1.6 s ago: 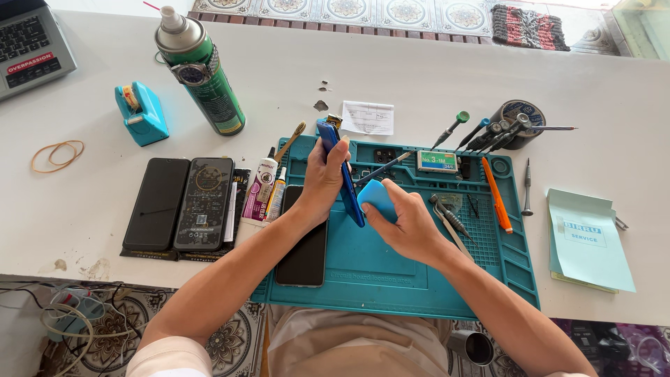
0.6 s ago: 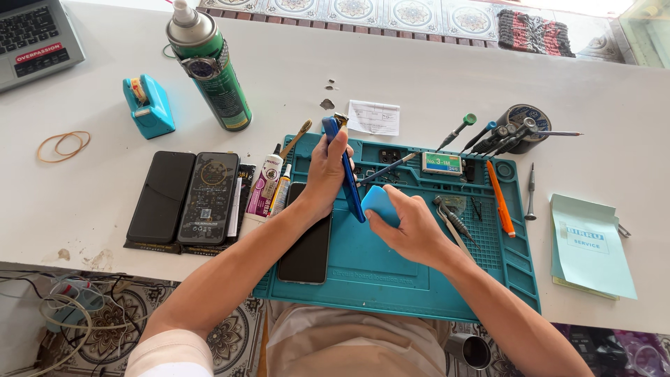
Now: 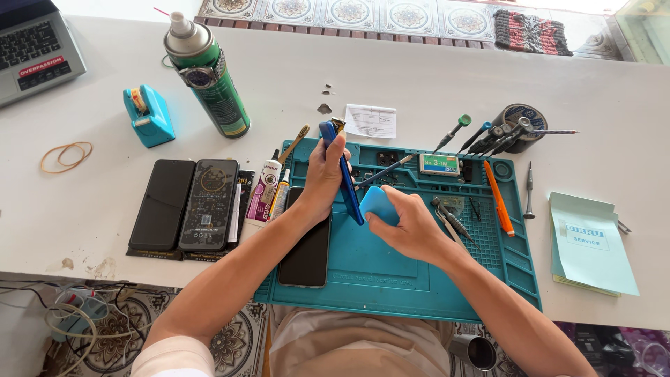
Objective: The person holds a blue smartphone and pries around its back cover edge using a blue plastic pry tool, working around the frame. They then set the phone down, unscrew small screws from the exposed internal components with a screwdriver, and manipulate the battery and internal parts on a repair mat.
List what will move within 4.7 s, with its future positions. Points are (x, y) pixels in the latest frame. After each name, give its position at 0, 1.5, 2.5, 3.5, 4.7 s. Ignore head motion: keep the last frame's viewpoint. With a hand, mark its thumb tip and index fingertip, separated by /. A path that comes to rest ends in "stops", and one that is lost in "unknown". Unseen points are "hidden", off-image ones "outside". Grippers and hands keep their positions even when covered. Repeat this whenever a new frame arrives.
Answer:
blue phone back cover: (343, 174) (347, 170) (344, 165) (383, 193) (357, 189)
phone body with exposed battery: (347, 176) (351, 172) (348, 168) (391, 192) (392, 208)
blue plastic pry tool: (378, 204) (382, 203) (380, 216) (438, 192) (454, 187)
left hand: (341, 135)/(344, 150) (365, 149)/(349, 144) (358, 143)/(353, 138) (397, 224)/(398, 160) (381, 181)/(374, 153)
right hand: (369, 218)/(379, 214) (374, 218)/(378, 219) (369, 223)/(383, 226) (405, 201)/(433, 185) (413, 184)/(443, 184)

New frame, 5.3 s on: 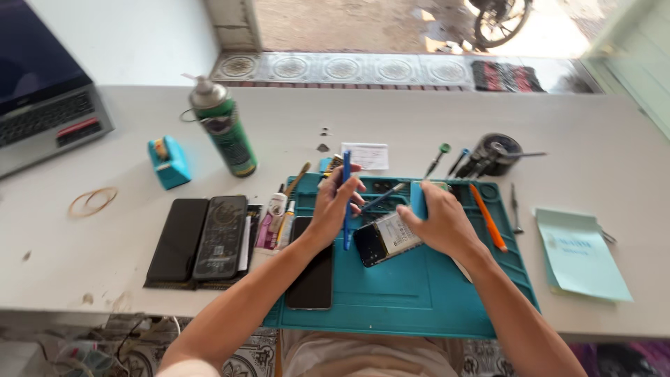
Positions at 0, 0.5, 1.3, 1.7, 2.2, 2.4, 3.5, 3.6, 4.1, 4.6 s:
blue phone back cover: (347, 199) (350, 194) (344, 182) (341, 185) (361, 167) (363, 169) (369, 178) stops
phone body with exposed battery: (394, 235) (390, 252) (388, 262) stops
blue plastic pry tool: (418, 200) (405, 229) (408, 205) (407, 206) (406, 220) (404, 225) stops
left hand: (361, 170)/(367, 160) (362, 169)/(367, 158) (335, 150)/(370, 152) (319, 147)/(346, 136) (370, 175)/(340, 136) (365, 181)/(347, 152) (375, 213)/(365, 200) (373, 216)/(362, 204) (372, 210)/(363, 203) (375, 208)/(367, 204)
right hand: (401, 209)/(420, 198) (395, 248)/(410, 229) (401, 228)/(416, 199) (392, 226)/(408, 197) (399, 234)/(407, 208) (396, 217)/(405, 203) (391, 253)/(393, 231) (401, 224)/(411, 216) (407, 204)/(408, 202) (473, 155)/(507, 123)

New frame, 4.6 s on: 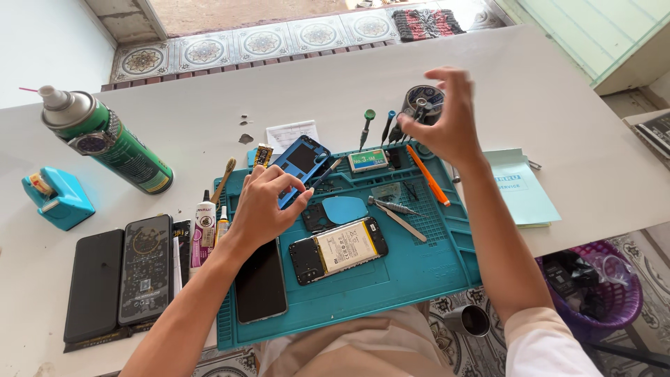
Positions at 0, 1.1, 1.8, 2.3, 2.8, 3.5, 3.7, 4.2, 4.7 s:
blue phone back cover: (296, 168) (297, 169) (289, 164) (289, 164) (289, 164) (289, 164) (289, 164) (289, 164) (286, 157)
dark grey precision screwdriver: (393, 206) (393, 206) (393, 206) (394, 205) (368, 162) (364, 181) (365, 179) (365, 175) (362, 172)
black plastic board cover: (316, 218) (316, 218) (316, 218) (316, 218) (316, 218) (316, 218) (315, 206) (313, 206) (307, 204)
left hand: (310, 196)/(301, 192) (308, 197)/(301, 195) (227, 148)/(215, 161) (260, 167)/(245, 170) (319, 264)/(300, 226) (323, 266)/(314, 217) (323, 226)/(313, 192) (321, 226)/(304, 203) (313, 211)/(300, 196)
right hand: (398, 116)/(423, 75) (404, 127)/(407, 112) (421, 101)/(442, 66) (377, 208)/(384, 197) (369, 171)/(366, 165) (367, 174)/(378, 169) (367, 172)/(379, 168) (367, 169)/(379, 166) (365, 166)/(374, 162)

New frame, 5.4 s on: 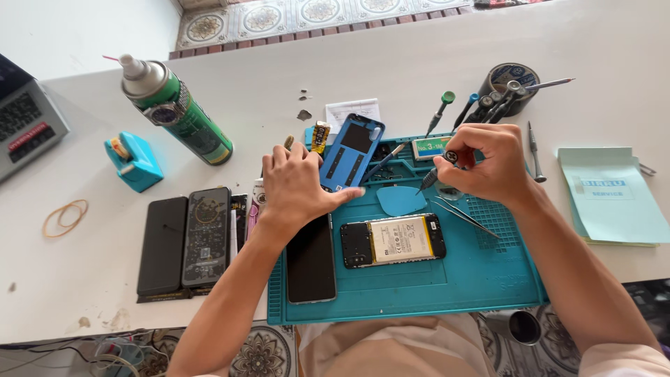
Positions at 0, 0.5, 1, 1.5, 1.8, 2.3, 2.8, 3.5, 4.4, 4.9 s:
blue phone back cover: (351, 154) (356, 165) (368, 168) (338, 122) (319, 137) (343, 176) (376, 175) (360, 134) (391, 195) (386, 208)
blue plastic pry tool: (401, 200) (401, 200) (401, 200) (401, 200) (401, 200) (401, 200) (401, 200) (404, 202) (448, 161) (440, 166)
dark grey precision screwdriver: (438, 171) (440, 172) (443, 171) (466, 124) (413, 171) (451, 148) (430, 161) (421, 184) (468, 144) (442, 205)
thin blue-handled tool: (381, 164) (381, 164) (381, 164) (381, 164) (381, 185) (413, 152) (407, 158) (398, 166) stops
left hand: (356, 193)/(311, 167) (334, 202)/(321, 158) (350, 203)/(336, 167) (325, 143)/(310, 123) (334, 155)/(303, 117) (327, 147)/(312, 123) (348, 167)/(336, 147) (323, 137)/(321, 136) (365, 187)/(359, 176) (391, 278)/(382, 214)
right hand: (441, 160)/(453, 158) (445, 158)/(457, 159) (445, 160)/(458, 160) (446, 130)/(452, 125) (404, 178)/(399, 164) (431, 161)/(440, 149) (414, 169)/(430, 169) (408, 219)/(429, 183) (444, 167)/(461, 151) (439, 237)/(458, 215)

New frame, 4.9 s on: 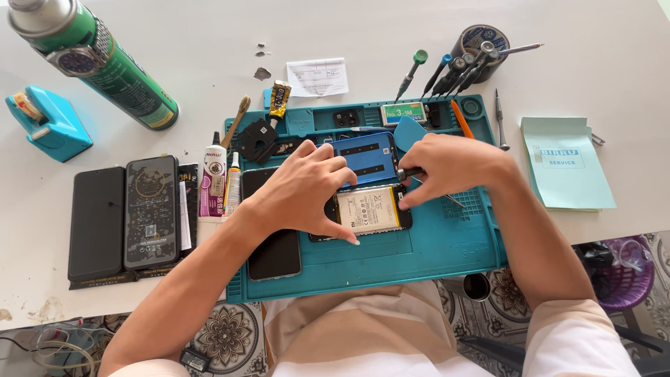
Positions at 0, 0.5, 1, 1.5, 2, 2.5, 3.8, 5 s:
phone body with exposed battery: (359, 213) (355, 220) (362, 227) stops
dark grey precision screwdriver: (406, 173) (413, 169) (426, 145) (419, 129) (430, 187) (420, 186) (410, 193) (417, 186)
metal tweezers: (453, 200) (453, 200) (434, 171) (413, 165) stops
left hand: (354, 248)/(346, 182) (346, 249)/(342, 194) (357, 260)/(350, 200) (355, 254)/(350, 198) (358, 262)/(360, 200) (353, 263)/(355, 201) (360, 259)/(362, 206) (362, 256)/(364, 205)
right hand: (403, 206)/(421, 183) (409, 189)/(427, 180) (424, 168)/(438, 159) (412, 144)/(412, 135) (427, 187)/(450, 175) (412, 183)/(436, 173) (404, 203)/(423, 179) (413, 189)/(426, 172)

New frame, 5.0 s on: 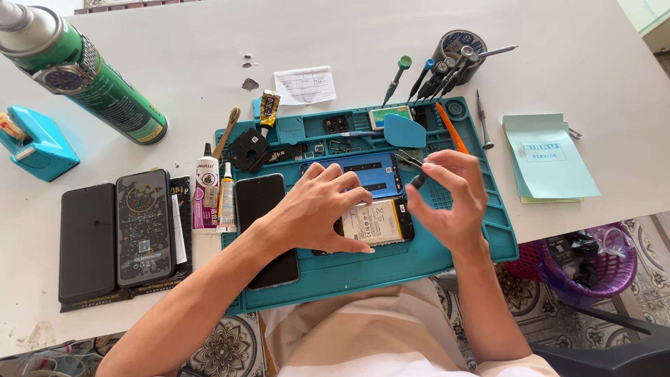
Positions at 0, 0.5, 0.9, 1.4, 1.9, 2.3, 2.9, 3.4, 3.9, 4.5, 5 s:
dark grey precision screwdriver: (418, 181) (420, 175) (427, 175) (425, 179) (422, 186) (422, 183) (428, 182) (414, 201) (431, 185) (429, 187) (425, 186)
left hand: (368, 254)/(366, 204) (368, 255)/(365, 205) (369, 256)/(366, 205) (369, 256)/(365, 207) (372, 254)/(367, 211) (371, 254)/(366, 211) (372, 255)/(365, 210) (374, 241)/(370, 216) (360, 209)/(354, 204) (350, 198)/(348, 194) (351, 194)/(348, 193)
right hand: (413, 185)/(426, 167) (414, 185)/(431, 160) (416, 185)/(436, 159) (415, 187)/(436, 163) (413, 194)/(433, 172) (411, 194)/(429, 169) (421, 188)/(439, 165) (418, 205)/(444, 184) (428, 187)/(459, 169) (423, 190)/(448, 171) (415, 190)/(441, 175)

